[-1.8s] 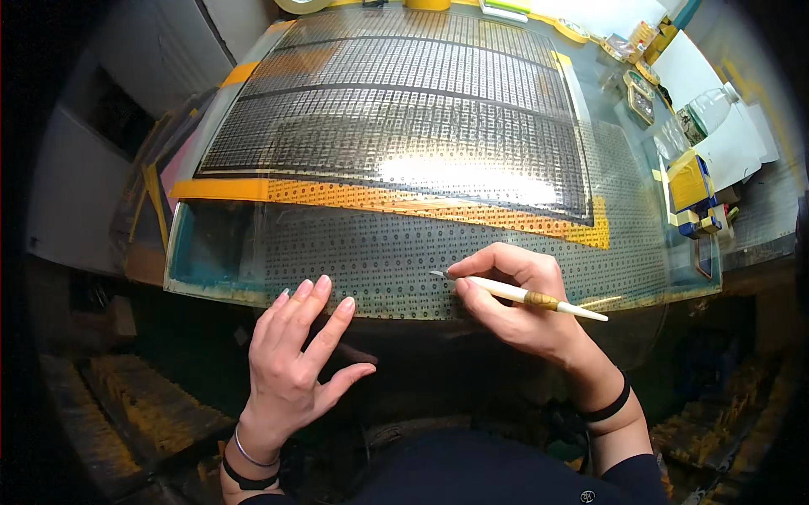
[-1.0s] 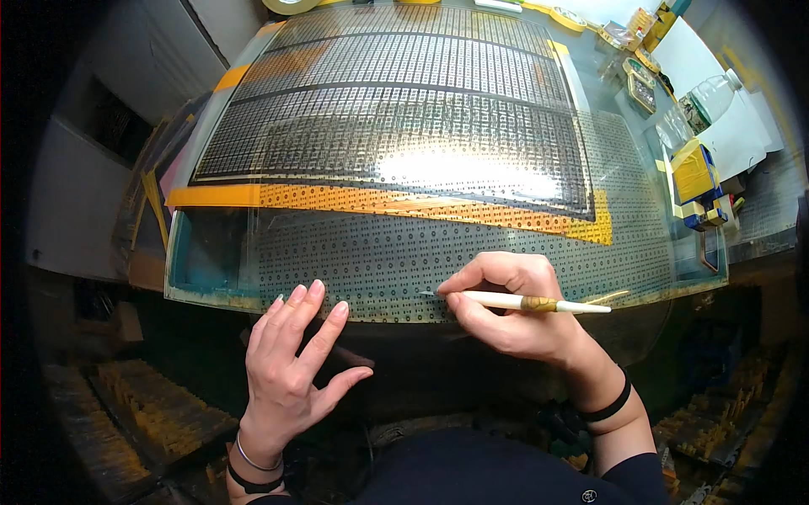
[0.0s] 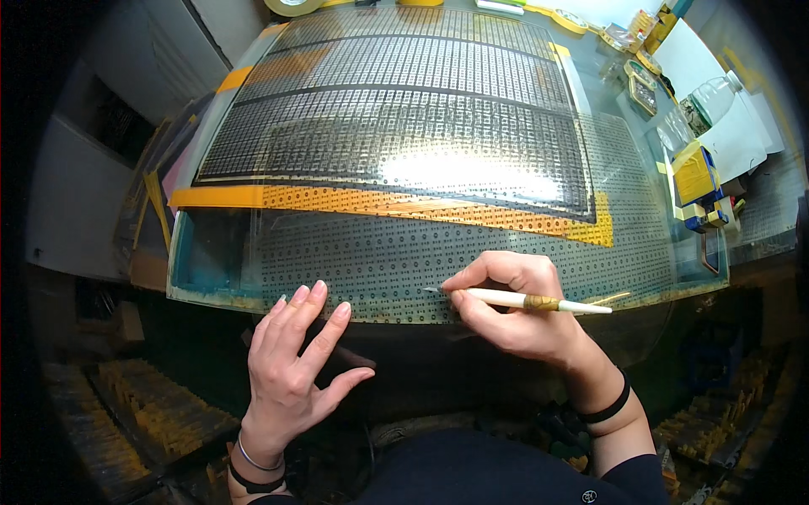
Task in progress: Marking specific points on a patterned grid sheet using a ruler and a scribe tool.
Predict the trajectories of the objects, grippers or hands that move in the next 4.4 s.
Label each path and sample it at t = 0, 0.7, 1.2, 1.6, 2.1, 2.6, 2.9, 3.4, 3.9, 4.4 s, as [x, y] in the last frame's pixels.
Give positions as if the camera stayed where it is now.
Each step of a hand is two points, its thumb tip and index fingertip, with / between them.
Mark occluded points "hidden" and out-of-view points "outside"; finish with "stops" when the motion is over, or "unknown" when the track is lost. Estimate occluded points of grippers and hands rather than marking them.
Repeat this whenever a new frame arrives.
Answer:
white scribe tool: [521, 300] [516, 301] [517, 300] [521, 298] [518, 299] [501, 291] [537, 285] [428, 459] [647, 298] [682, 307]
clear film with small printed marks: [456, 247] [456, 247] [456, 247] [456, 247] [456, 247] [456, 247] [456, 247] [456, 247] [427, 234] [477, 227]
right hand: [459, 293]/[452, 283] [455, 292]/[449, 280] [460, 295]/[452, 284] [459, 293]/[454, 284] [457, 290]/[451, 278] [440, 286]/[436, 275] [468, 288]/[460, 290] [391, 451]/[384, 435] [626, 266]/[627, 262] [671, 270]/[663, 267]

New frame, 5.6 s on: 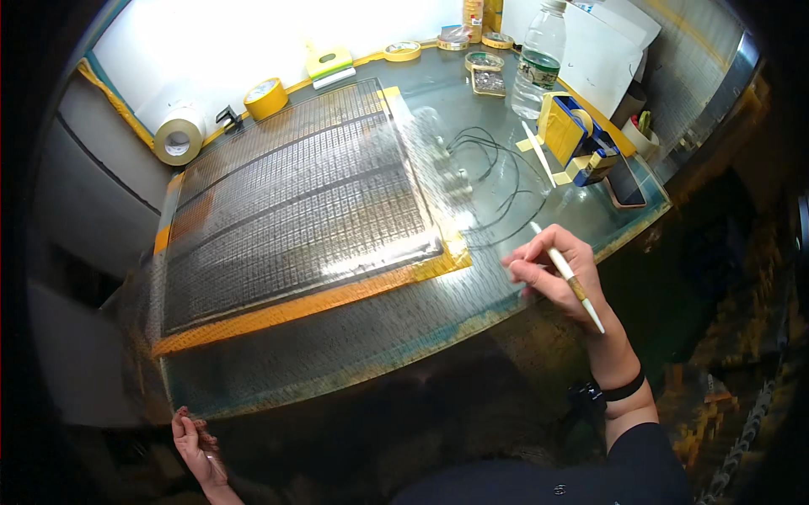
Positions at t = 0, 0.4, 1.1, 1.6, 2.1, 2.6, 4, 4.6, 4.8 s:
white scribe tool: [568, 276] [587, 288] [364, 403] [400, 443] [401, 418] [550, 251] [510, 187] stops
clear film with small printed marks: [329, 278] [211, 281] [238, 341] [245, 301] [266, 300] [284, 308] [134, 287] [85, 321] [87, 342]
black-bordered grid sheet: [293, 215] [293, 215] [293, 215] [293, 215] [293, 215] [293, 215] [293, 215] [276, 209] [267, 222]
left hand: [179, 418]/[178, 405] [202, 417]/[203, 406] [223, 454]/[225, 444] [166, 438]/[171, 435] [323, 420]/[347, 409] [196, 428]/[211, 423] [156, 466]/[148, 451] [164, 472]/[155, 461] [165, 484]/[157, 475]
right hand: [514, 262]/[526, 256] [553, 244]/[554, 237] [400, 336]/[398, 323] [434, 327]/[419, 321] [409, 341]/[402, 295] [531, 238]/[527, 204] [439, 228]/[439, 200] [391, 199]/[388, 199] [398, 262]/[380, 238]

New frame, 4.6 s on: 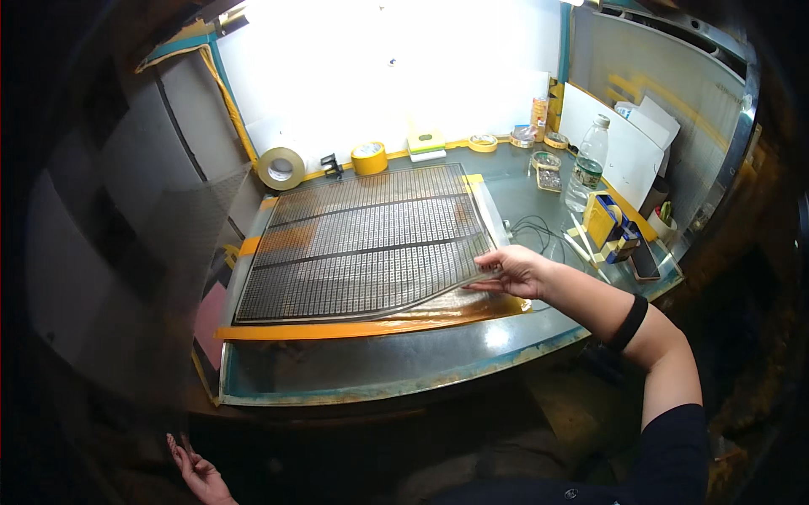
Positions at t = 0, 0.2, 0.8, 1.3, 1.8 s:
clear film with small printed marks: [145, 284] [138, 302] [163, 326] [182, 331] [256, 312]
black-bordered grid sheet: [367, 255] [359, 263] [407, 331] [445, 307] [447, 309]
left hand: [174, 447]/[166, 434] [169, 457]/[161, 447] [173, 453]/[165, 441] [188, 438]/[183, 430] [218, 413]/[216, 401]
right hand: [477, 261]/[471, 262] [482, 304]/[466, 288] [553, 342]/[544, 322] [611, 337]/[605, 317] [606, 341]/[601, 321]

